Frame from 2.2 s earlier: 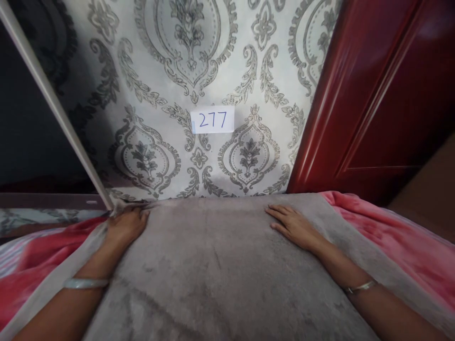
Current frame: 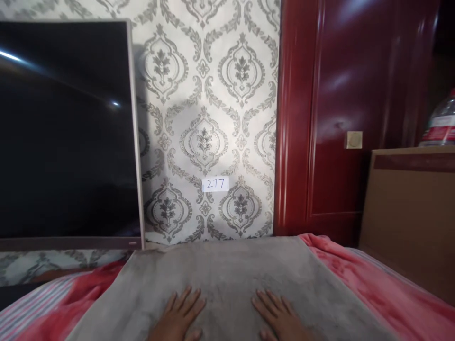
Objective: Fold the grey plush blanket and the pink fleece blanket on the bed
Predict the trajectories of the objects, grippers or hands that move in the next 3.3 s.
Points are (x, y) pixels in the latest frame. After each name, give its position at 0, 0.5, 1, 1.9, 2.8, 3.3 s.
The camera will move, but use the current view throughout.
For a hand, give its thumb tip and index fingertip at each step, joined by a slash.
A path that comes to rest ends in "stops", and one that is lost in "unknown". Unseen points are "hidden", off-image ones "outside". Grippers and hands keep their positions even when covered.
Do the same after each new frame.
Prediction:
grey plush blanket: (227, 303) (227, 303) outside outside outside outside
left hand: (203, 334)/(208, 301) (112, 331)/(126, 311) unknown
right hand: (258, 332)/(249, 300) (341, 324)/(332, 300) outside/(380, 323) outside/(412, 333) outside outside

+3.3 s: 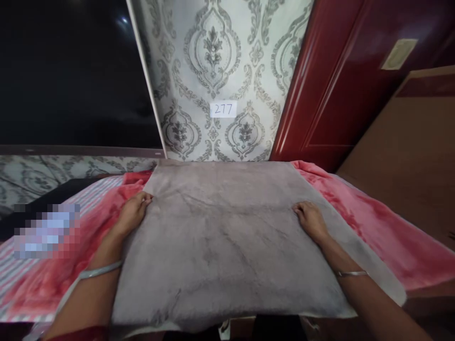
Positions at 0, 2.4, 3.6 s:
left hand: (150, 200)/(149, 203) (143, 211)/(140, 215) (122, 206)/(122, 197)
right hand: (295, 210)/(293, 211) (290, 217)/(291, 216) (289, 217)/(291, 216)

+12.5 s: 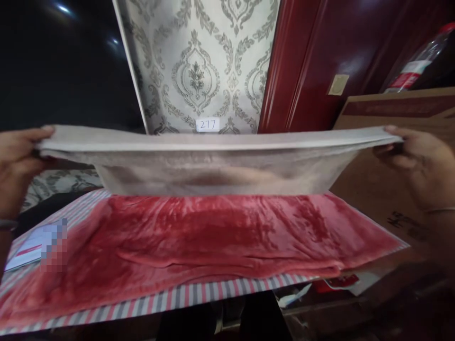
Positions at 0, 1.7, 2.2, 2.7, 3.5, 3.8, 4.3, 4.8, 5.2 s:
grey plush blanket: hidden (243, 235) (243, 235) (243, 235) (243, 235) (243, 235) (194, 215) (193, 213) (195, 211)

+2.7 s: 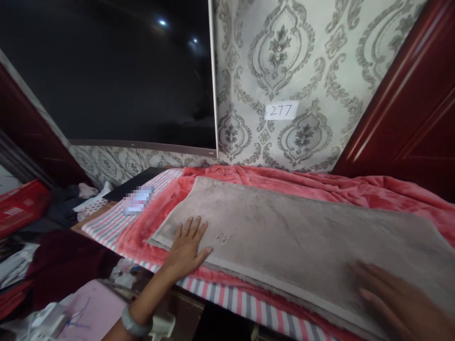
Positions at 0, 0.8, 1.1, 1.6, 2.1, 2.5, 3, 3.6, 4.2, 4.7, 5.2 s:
grey plush blanket: (295, 242) (295, 242) (295, 242) (251, 210) (250, 207) (252, 205) (255, 222) (261, 229) (265, 227) (271, 228) (292, 234)
left hand: (208, 248)/(207, 223) (193, 243)/(196, 223) (193, 246)/(196, 223) (199, 254)/(197, 227) (195, 248)/(198, 230) (196, 248)/(198, 229) (197, 247)/(198, 225) (174, 233)/(177, 226) (166, 228)/(168, 223) (164, 230)/(167, 225) (195, 231)/(195, 215)
right hand: (364, 293)/(343, 270) (218, 182)/(214, 179) (208, 176)/(209, 183) (205, 177)/(204, 179) (199, 179)/(200, 182) (200, 181)/(201, 183) (206, 197)/(203, 188) (221, 270)/(212, 245) (229, 268)/(219, 258) (228, 268)/(228, 275) (229, 285)/(214, 255)

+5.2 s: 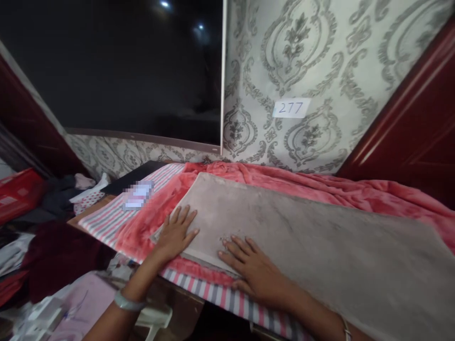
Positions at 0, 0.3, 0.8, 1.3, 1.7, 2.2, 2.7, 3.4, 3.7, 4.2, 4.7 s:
grey plush blanket: (299, 242) (299, 242) (299, 242) (299, 242) (296, 230) (304, 233) (310, 228) (308, 226) (305, 226) (300, 220) (291, 215)
left hand: (196, 230)/(196, 213) (198, 223)/(196, 209) (290, 211)/(293, 199) (292, 208)/(292, 196) (295, 209)/(294, 197) (296, 214)/(297, 203) outside/(415, 336) (397, 323)/(406, 330) (394, 323)/(399, 337) (400, 314)/(434, 311) (365, 261)/(370, 241)
right hand: (231, 287)/(217, 256) (234, 285)/(222, 251) (280, 278)/(270, 246) (329, 295)/(315, 269) outside outside outside outside outside outside (425, 207)/(424, 219)

